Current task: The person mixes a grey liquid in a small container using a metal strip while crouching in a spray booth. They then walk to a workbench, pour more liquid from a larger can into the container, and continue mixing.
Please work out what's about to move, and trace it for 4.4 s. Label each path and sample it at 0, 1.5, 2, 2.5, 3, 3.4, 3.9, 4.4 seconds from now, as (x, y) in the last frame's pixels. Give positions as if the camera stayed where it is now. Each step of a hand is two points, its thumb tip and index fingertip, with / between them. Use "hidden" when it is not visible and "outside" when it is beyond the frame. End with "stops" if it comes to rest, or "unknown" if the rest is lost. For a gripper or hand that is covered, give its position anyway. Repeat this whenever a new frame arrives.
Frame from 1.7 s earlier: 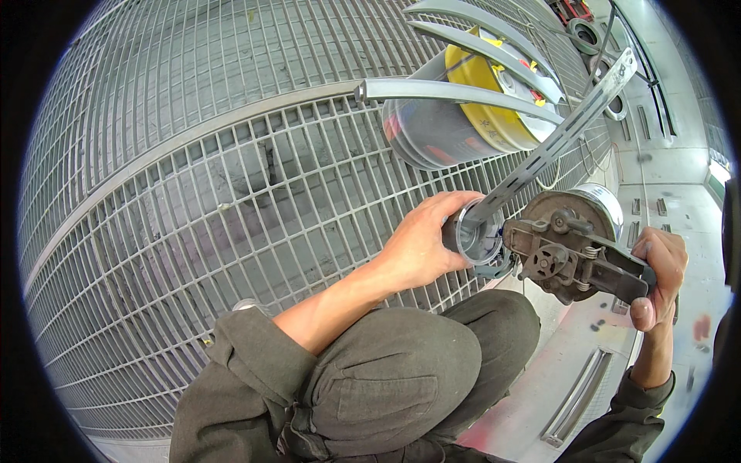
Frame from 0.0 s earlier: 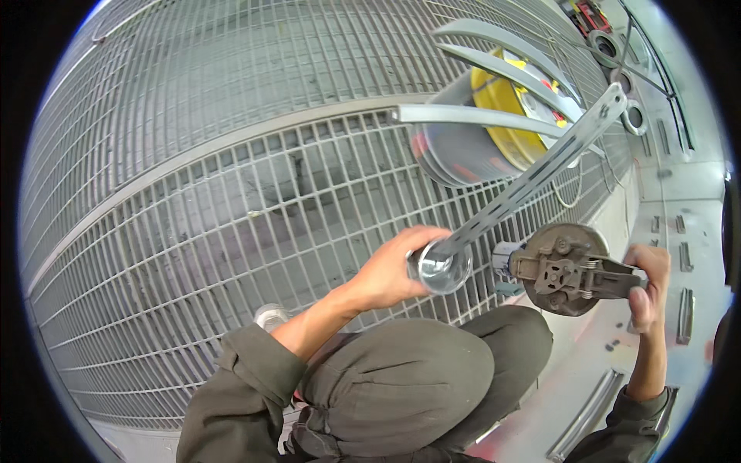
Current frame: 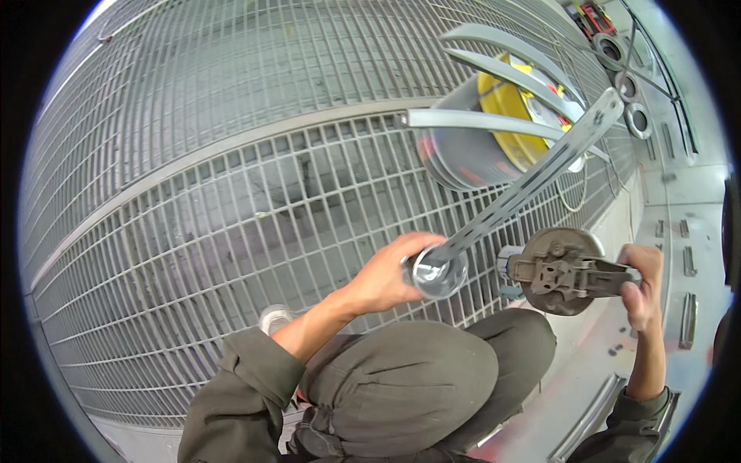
small mixing cup: (437, 271) (486, 254) (474, 239) (478, 240) (471, 237) stops
slotted metal stirring strip: (530, 181) (607, 158) (598, 258) (601, 261) (591, 260) (589, 269) (584, 269) (582, 268)
left hand: (435, 296)/(447, 241) (478, 293)/(491, 218) (477, 275)/(482, 213) (479, 273)/(484, 211) (475, 267)/(477, 210) (470, 266)/(471, 212) stops
right hand: (620, 292)/(629, 278) (569, 234)/(562, 202) (544, 264)/(553, 246) (546, 257)/(558, 230) (536, 263)/(545, 232) (536, 259)/(547, 226) (533, 263)/(540, 230) (528, 265)/(532, 235)

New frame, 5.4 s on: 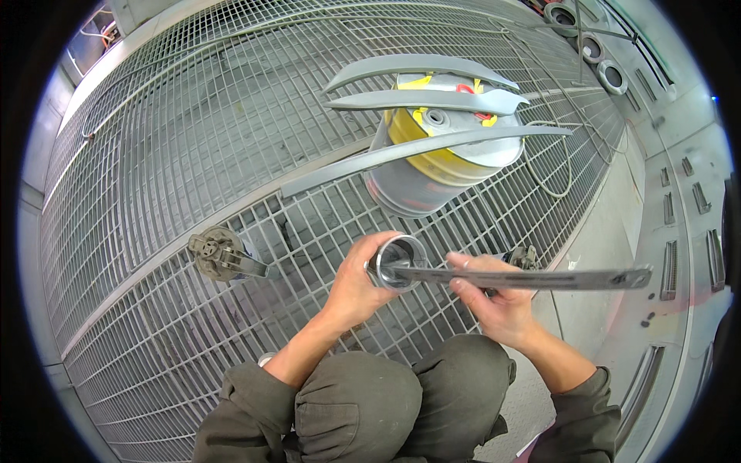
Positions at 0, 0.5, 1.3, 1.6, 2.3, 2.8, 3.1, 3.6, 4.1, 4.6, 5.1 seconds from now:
small mixing cup: (398, 262) (392, 252) (367, 241) (357, 237) (370, 236) (353, 231) (340, 228) (336, 231) (342, 234) (341, 223) (335, 223)
slotted metal stirring strip: (518, 279) (518, 235) (454, 216) (471, 202) (484, 175) (465, 190) (454, 187) (447, 182) (444, 187) (429, 177) (425, 179)
left hand: (406, 289)/(398, 237) (401, 280)/(389, 226) (382, 273)/(365, 215) (374, 269)/(357, 208) (370, 270)/(384, 211) (354, 264)/(369, 210) (342, 260)/(357, 209) (340, 264)/(349, 208) (354, 266)/(347, 208) (356, 252)/(341, 196) (351, 252)/(334, 199)
right hand: (456, 282)/(454, 250) (465, 245)/(467, 213) (466, 210)/(459, 220) (454, 206)/(450, 209) (446, 198)/(439, 210) (457, 191)/(445, 195) (456, 186)/(439, 187) (447, 183)/(433, 187) (450, 184)/(438, 189) (440, 173)/(428, 182) (433, 176)/(422, 184)

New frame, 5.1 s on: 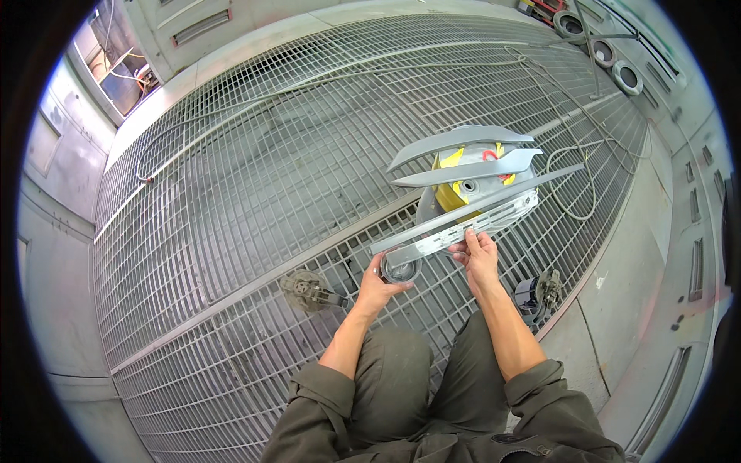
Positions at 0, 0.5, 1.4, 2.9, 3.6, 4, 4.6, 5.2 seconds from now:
small mixing cup: (399, 266) (398, 267) (389, 268) (457, 245) (442, 243) (453, 245) (446, 252) (416, 265)
slotted metal stirring strip: (463, 230) (462, 231) (455, 227) (528, 213) (511, 202) (514, 206) (500, 206) (483, 221)
left hand: (412, 287)/(398, 248) (411, 287)/(395, 250) (404, 286)/(387, 256) (469, 266)/(457, 227) (458, 262)/(440, 224) (466, 263)/(449, 225) (457, 273)/(448, 235) (428, 286)/(415, 247)
right hand: (469, 228)/(461, 234) (466, 229)/(459, 235) (456, 227)/(447, 235) (521, 216)/(514, 223) (509, 203)/(501, 206) (519, 204)/(511, 209) (480, 234)/(478, 233) (477, 228)/(471, 234)

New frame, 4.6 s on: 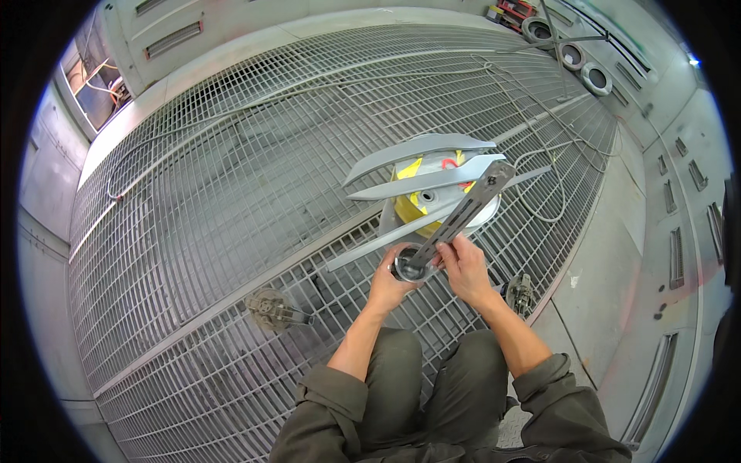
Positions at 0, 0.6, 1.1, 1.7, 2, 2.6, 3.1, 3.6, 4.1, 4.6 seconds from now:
small mixing cup: (409, 264) (379, 279) (368, 282) (352, 284) (352, 290) (381, 309) (295, 347) (237, 397) (210, 411) (176, 437)
slotted metal stirring strip: (461, 214) (444, 231) (431, 243) (425, 238) (428, 239) (359, 209) (245, 289) (152, 362) (126, 386) (89, 407)
paint can with pouring lid and handle: (520, 294) (520, 294) (520, 294) (520, 294) (520, 294) (520, 294) (508, 299) (367, 292) (312, 281) (320, 294)
left hand: (421, 285)/(410, 247) (392, 300)/(377, 260) (383, 304)/(364, 261) (368, 305)/(349, 268) (368, 307)/(349, 272) (400, 334)/(373, 285) (314, 377)/(267, 319) (251, 415)/(206, 382) (224, 426)/(183, 403) (191, 455)/(154, 429)
right hand: (440, 244)/(439, 243) (438, 238)/(432, 245) (441, 237)/(433, 244) (423, 239)/(414, 245) (425, 240)/(418, 249) (439, 275)/(440, 256) (497, 316)/(504, 318) (387, 322)/(382, 308) (318, 329)/(319, 318) (318, 339)/(316, 335)

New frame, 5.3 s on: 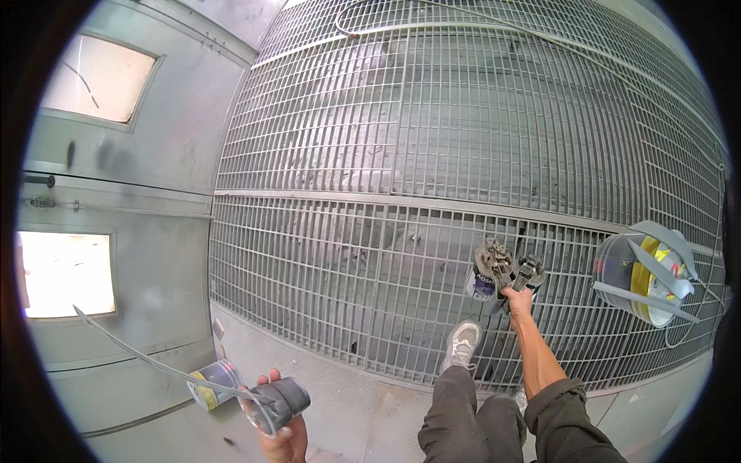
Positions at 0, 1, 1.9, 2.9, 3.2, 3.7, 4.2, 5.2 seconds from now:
small mixing cup: (276, 404) hidden outside outside outside outside outside hidden
slotted metal stirring strip: (162, 368) hidden hidden outside outside outside outside hidden
paint can with pouring lid and handle: (527, 274) (588, 31) outside outside stops
paint can with pouring lid and handle: (489, 270) outside outside outside outside stops
right hand: (500, 291)/(503, 287) (592, 26)/(586, 30) outside outside outside outside outside unknown

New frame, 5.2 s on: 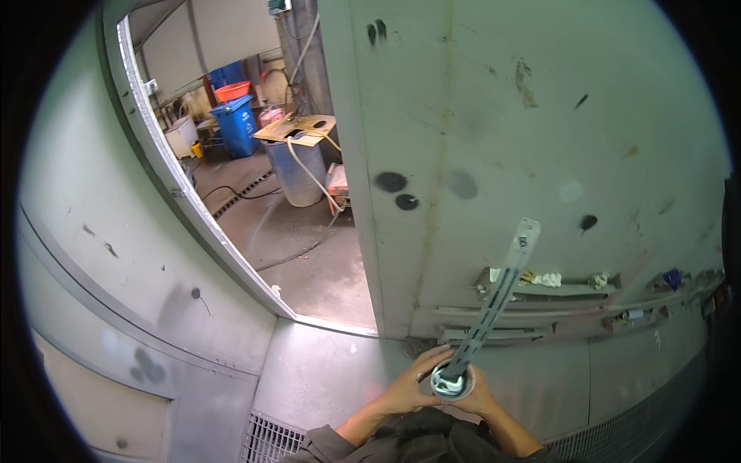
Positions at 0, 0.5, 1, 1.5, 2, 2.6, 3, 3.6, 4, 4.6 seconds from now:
small mixing cup: (452, 381) (482, 358) (482, 359) (474, 361) (473, 364) (471, 366) (475, 364) (479, 361) (480, 369) (426, 365)
slotted metal stirring strip: (494, 303) (530, 287) (532, 294) (525, 295) (522, 301) (518, 303) (523, 303) (528, 302) (534, 305) (489, 290)
left hand: (444, 400)/(447, 351) (398, 237)/(336, 165) (389, 185)/(321, 135) (386, 183)/(319, 131) (380, 187)/(327, 137) (365, 189)/(327, 134) (354, 207)/(329, 142) (361, 225)/(327, 154) (366, 221)/(327, 154) (268, 276)/(289, 185)
right hand: (435, 399)/(446, 365) (465, 371)/(479, 347) (465, 368)/(481, 346) (458, 373)/(472, 352) (457, 377)/(470, 354) (455, 379)/(469, 355) (458, 378)/(471, 355) (462, 373)/(475, 351) (462, 380)/(476, 356) (405, 382)/(419, 349)

